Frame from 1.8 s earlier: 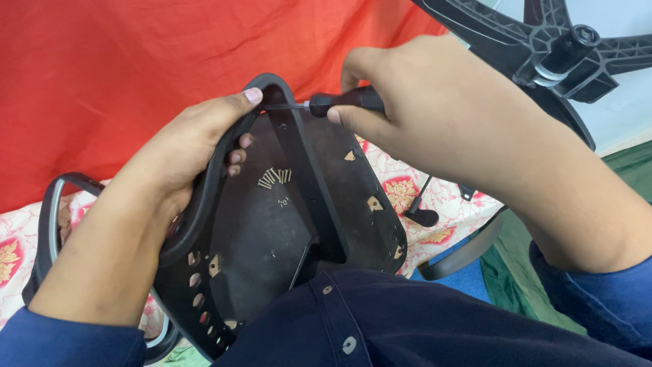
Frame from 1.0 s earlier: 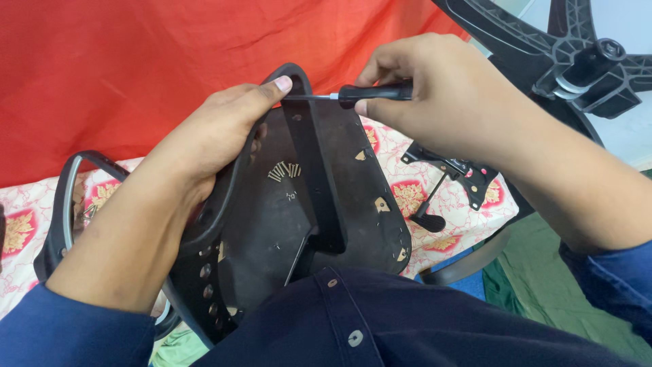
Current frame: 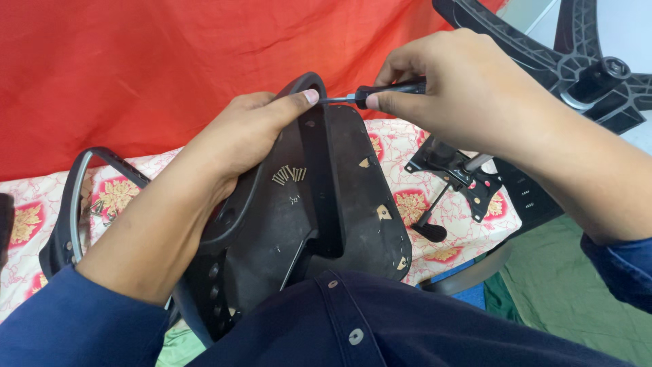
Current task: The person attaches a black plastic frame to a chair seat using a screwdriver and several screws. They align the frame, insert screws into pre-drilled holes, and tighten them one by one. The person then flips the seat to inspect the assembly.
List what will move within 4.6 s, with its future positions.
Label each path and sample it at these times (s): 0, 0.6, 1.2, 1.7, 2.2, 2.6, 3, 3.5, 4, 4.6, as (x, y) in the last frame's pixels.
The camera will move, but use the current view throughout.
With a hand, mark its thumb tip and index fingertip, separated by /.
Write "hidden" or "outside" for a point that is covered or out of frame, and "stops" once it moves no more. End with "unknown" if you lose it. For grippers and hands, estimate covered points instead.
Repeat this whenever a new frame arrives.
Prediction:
black-handled screwdriver: (365, 97) (361, 105) (362, 107) (344, 107) (354, 108) (346, 103) (355, 109) (336, 106) (344, 104) (332, 107)
black plastic armrest frame: (218, 234) (222, 229) (226, 230) (218, 231) (218, 228) (216, 225) (221, 223) (213, 224) (210, 222) (207, 219)
left hand: (308, 96)/(312, 126) (305, 95)/(307, 129) (304, 94)/(311, 129) (298, 92)/(300, 125) (300, 94)/(286, 134) (296, 109)/(291, 126) (297, 119)/(290, 128) (281, 119)/(283, 127) (282, 120)/(283, 127) (277, 120)/(277, 124)
right hand: (378, 105)/(393, 99) (376, 129)/(390, 107) (382, 126)/(397, 95) (354, 126)/(360, 102) (378, 126)/(388, 98) (360, 121)/(364, 96) (366, 120)/(385, 118) (352, 125)/(368, 105) (359, 114)/(377, 96) (343, 118)/(359, 106)

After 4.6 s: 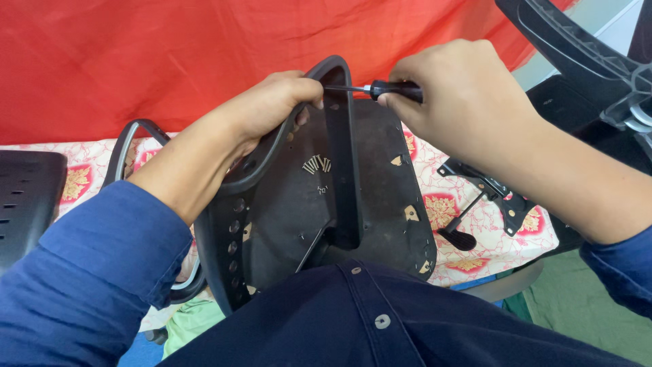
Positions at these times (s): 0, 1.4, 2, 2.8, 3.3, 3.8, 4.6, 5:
black-handled screwdriver: (378, 90) (378, 121) (380, 172) (390, 170) (390, 169) (405, 154) (402, 182) (391, 190)
black plastic armrest frame: (239, 187) (226, 198) (190, 205) (204, 202) (186, 221) (171, 226) (223, 222) (240, 221)
left hand: (319, 98)/(318, 102) (309, 94)/(309, 108) (256, 89)/(250, 115) (275, 92)/(280, 108) (260, 95)/(251, 118) (57, 50)/(74, 85) (40, 113)/(78, 133) (62, 139)/(103, 125)
right hand: (388, 101)/(405, 91) (388, 121)/(395, 141) (381, 187)/(386, 189) (391, 186)/(394, 186) (391, 186)/(393, 184) (403, 174)/(403, 171) (381, 164)/(386, 188) (362, 186)/(358, 191)

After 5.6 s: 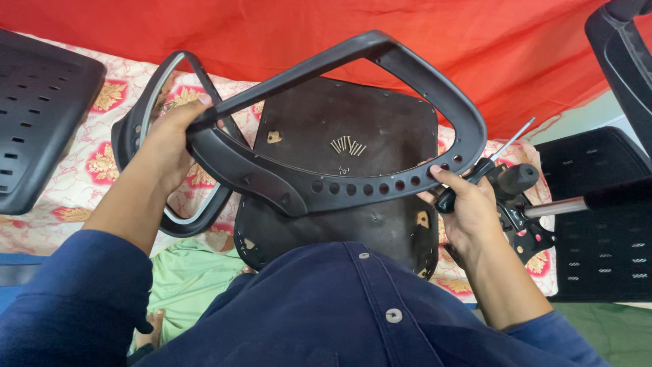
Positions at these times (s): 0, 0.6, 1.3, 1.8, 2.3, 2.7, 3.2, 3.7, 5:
black-handled screwdriver: (484, 166) (483, 171) (433, 162) (430, 175) (391, 186) (380, 188) (384, 176) (380, 159) (348, 160)
black plastic armrest frame: (301, 189) (307, 210) (309, 232) (316, 203) (300, 197) (298, 197) (303, 201) (306, 207) (302, 207)
small metal screw: hidden hidden hidden hidden hidden hidden hidden (341, 111) (302, 107)
left hand: (201, 97)/(210, 107) (220, 105)/(228, 138) (291, 103)/(277, 142) (237, 81)/(238, 127) (206, 95)/(210, 136) (204, 105)/(211, 143) (217, 117)/(220, 153) (224, 130)/(207, 149) (298, 95)/(320, 107)
right hand: (436, 170)/(440, 163) (443, 168)/(443, 168) (401, 174)/(404, 171) (409, 189)/(414, 186) (399, 203)/(401, 185) (387, 202)/(389, 186) (391, 193)/(393, 175) (391, 178)/(386, 159) (359, 189)/(359, 162)

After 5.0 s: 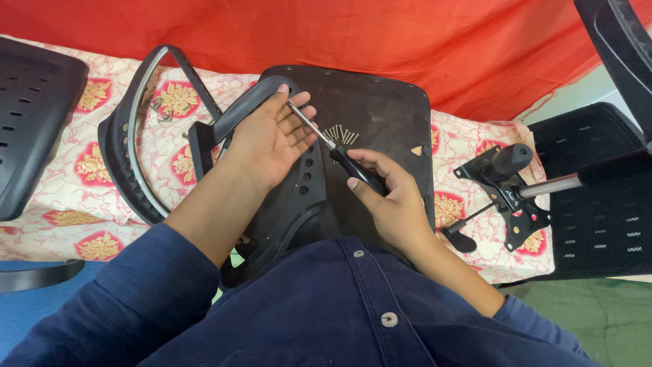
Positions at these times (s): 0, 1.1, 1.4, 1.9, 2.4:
black-handled screwdriver: (338, 154) (331, 156) (329, 155) (327, 147) (334, 142)
left hand: (282, 88)/(306, 99) (276, 93)/(292, 112) (273, 94)/(290, 114) (264, 85)/(285, 106) (275, 84)/(294, 106)
right hand: (351, 183)/(350, 155) (347, 184)/(344, 157) (346, 181)/(343, 154) (347, 176)/(340, 147) (357, 170)/(348, 143)

